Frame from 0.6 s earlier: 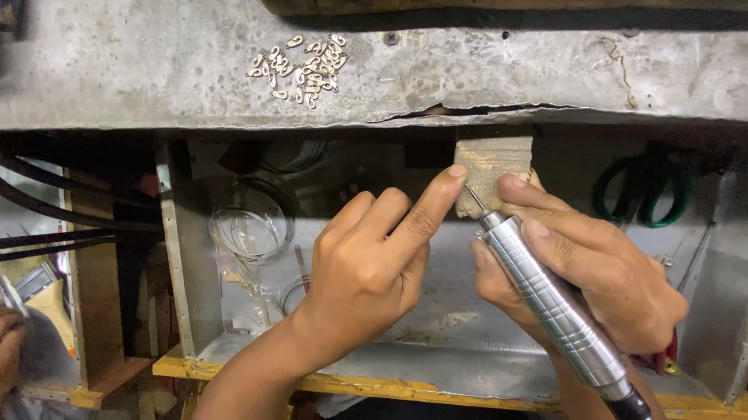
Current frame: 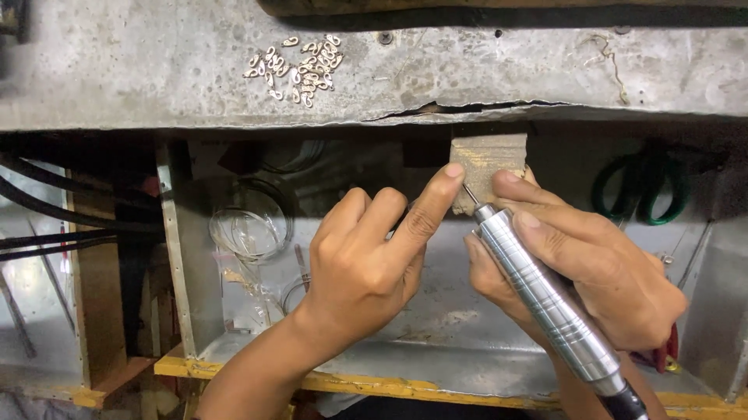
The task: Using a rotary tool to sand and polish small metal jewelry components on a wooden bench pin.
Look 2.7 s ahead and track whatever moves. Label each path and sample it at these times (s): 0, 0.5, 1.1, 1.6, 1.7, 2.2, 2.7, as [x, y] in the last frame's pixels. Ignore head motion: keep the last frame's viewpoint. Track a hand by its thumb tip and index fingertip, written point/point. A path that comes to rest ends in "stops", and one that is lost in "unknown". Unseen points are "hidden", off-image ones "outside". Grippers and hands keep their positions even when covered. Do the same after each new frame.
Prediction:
silver rotary tool handpiece: [547, 299] [552, 302] [549, 297] [571, 301] [573, 308] [683, 311] [660, 320]
dark metal tweezers: hidden hidden hidden [294, 181] [256, 170] [404, 219] [481, 214]
left hand: [402, 209]/[451, 170] [404, 209]/[453, 170] [407, 208]/[454, 169] [316, 185]/[289, 94] [271, 189]/[251, 72] [436, 257]/[434, 253] [460, 242]/[471, 245]
right hand: [505, 262]/[530, 217] [480, 246]/[533, 215] [470, 218]/[523, 219] [477, 245]/[538, 236] [492, 228]/[536, 240] [616, 264]/[649, 253] [581, 269]/[624, 262]

